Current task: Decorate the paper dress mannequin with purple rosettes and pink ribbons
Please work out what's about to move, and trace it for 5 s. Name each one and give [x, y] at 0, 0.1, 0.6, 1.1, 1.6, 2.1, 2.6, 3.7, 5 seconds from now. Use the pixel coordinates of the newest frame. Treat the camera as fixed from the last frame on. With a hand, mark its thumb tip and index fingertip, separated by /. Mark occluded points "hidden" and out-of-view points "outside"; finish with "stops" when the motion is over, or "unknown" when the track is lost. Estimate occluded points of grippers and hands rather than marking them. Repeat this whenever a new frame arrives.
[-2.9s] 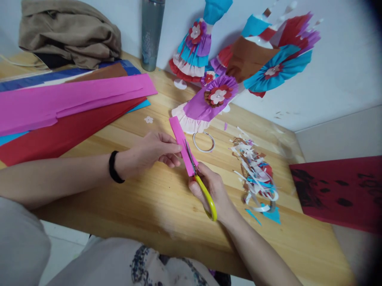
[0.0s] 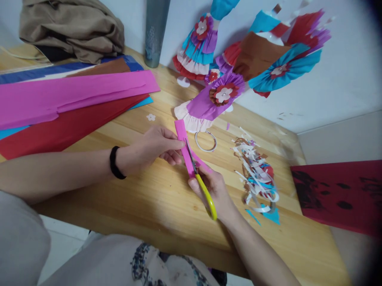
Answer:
pink paper ribbon strip: [184, 148] [184, 148] [184, 147] [185, 147] [186, 152] [188, 152] [188, 156] [187, 152] [188, 160]
right hand: [185, 179]/[184, 172] [185, 179]/[184, 171] [185, 178]/[186, 176] [182, 180]/[187, 177] [190, 180]/[193, 182] [194, 186]/[194, 184] [191, 184]/[190, 182] [184, 178]/[189, 179] [185, 181]/[192, 183]

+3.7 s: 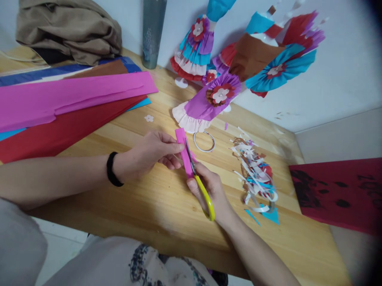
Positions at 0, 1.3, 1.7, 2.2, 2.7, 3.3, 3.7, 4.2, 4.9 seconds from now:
pink paper ribbon strip: [184, 153] [185, 160] [185, 160] [185, 160] [185, 161] [185, 160] [185, 161] [186, 168] [187, 171]

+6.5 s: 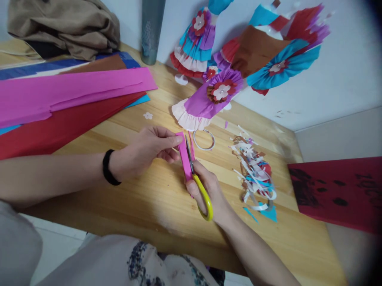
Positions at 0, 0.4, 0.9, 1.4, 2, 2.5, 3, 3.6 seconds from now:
scissors with yellow and red handles: [195, 176] [194, 176] [193, 175] [195, 173] [177, 174] [174, 175] stops
pink paper ribbon strip: [185, 159] [184, 159] [183, 158] [184, 157] [187, 141] [203, 148] [269, 111] [280, 109]
left hand: [185, 140]/[182, 149] [186, 139]/[181, 149] [185, 138]/[181, 149] [185, 136]/[180, 148] [179, 110]/[172, 119] [203, 105]/[193, 118] [298, 21]/[267, 47] [355, 37]/[297, 59]
right hand: [182, 181]/[187, 183] [181, 179]/[187, 182] [179, 178]/[187, 181] [183, 173]/[188, 177] [187, 186]/[177, 173] [197, 183]/[218, 154] [234, 136]/[282, 72] [276, 102]/[288, 72]

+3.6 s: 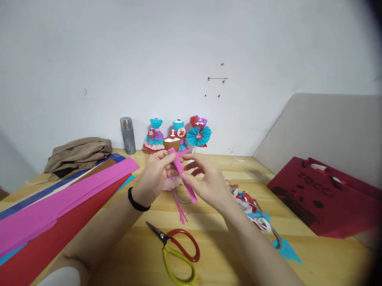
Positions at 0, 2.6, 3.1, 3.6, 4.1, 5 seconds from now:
pink paper ribbon strip: [182, 174] [171, 178] [161, 166] [166, 184] [165, 171] [180, 162]
thin pink paper offcut: [179, 207] [179, 207] [216, 212] [210, 206] stops
left hand: [181, 153]/[176, 157] [158, 169]/[165, 166] [150, 159]/[154, 160] [153, 170]/[155, 175] [154, 168]/[156, 173] [166, 167]/[157, 176]
right hand: [179, 172]/[179, 159] [206, 201]/[206, 202] [203, 190]/[209, 191] [178, 198]/[176, 198] [173, 179]/[174, 182] [192, 159]/[194, 161]

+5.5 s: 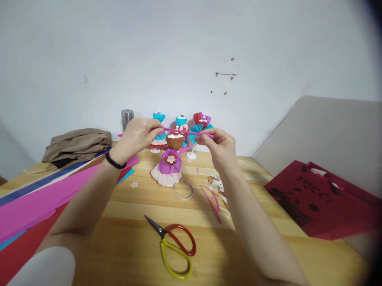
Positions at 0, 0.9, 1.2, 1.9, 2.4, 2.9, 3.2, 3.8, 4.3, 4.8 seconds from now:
pink paper ribbon strip: [184, 132] [174, 131] [173, 130] [179, 134] [178, 135] [176, 135] [174, 132] [172, 132] [174, 128] [178, 127]
left hand: [163, 130]/[163, 134] [163, 130]/[164, 133] [168, 132]/[164, 133] [167, 138]/[164, 141] [171, 140]/[171, 142] [171, 138]/[174, 140] [167, 134]/[167, 138] [161, 132]/[163, 137] [160, 132]/[162, 134] [160, 131]/[164, 132]
right hand: [200, 135]/[200, 135] [190, 140]/[187, 142] [188, 140]/[183, 142] [188, 138]/[183, 140] [183, 137]/[178, 138] [181, 138]/[176, 138] [185, 135]/[179, 136] [184, 134]/[181, 135] [188, 127]/[187, 126] [192, 126]/[192, 126]

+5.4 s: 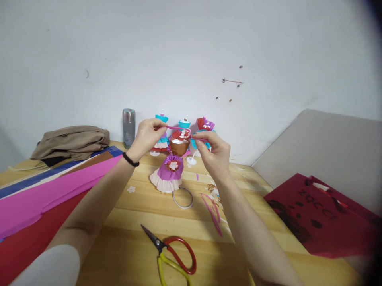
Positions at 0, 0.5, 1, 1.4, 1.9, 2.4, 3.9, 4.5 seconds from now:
pink paper ribbon strip: [178, 129] [190, 156] [191, 181] [185, 168] [172, 135] [171, 130] [170, 136] [139, 113]
left hand: [165, 128]/[168, 129] [171, 161]/[171, 165] unknown
right hand: [197, 140]/[192, 139] [210, 154]/[210, 154] [205, 165]/[206, 166] [206, 163]/[208, 161] [191, 151]/[191, 145] [197, 144]/[188, 148] [186, 158]/[182, 154] [197, 129]/[194, 126]

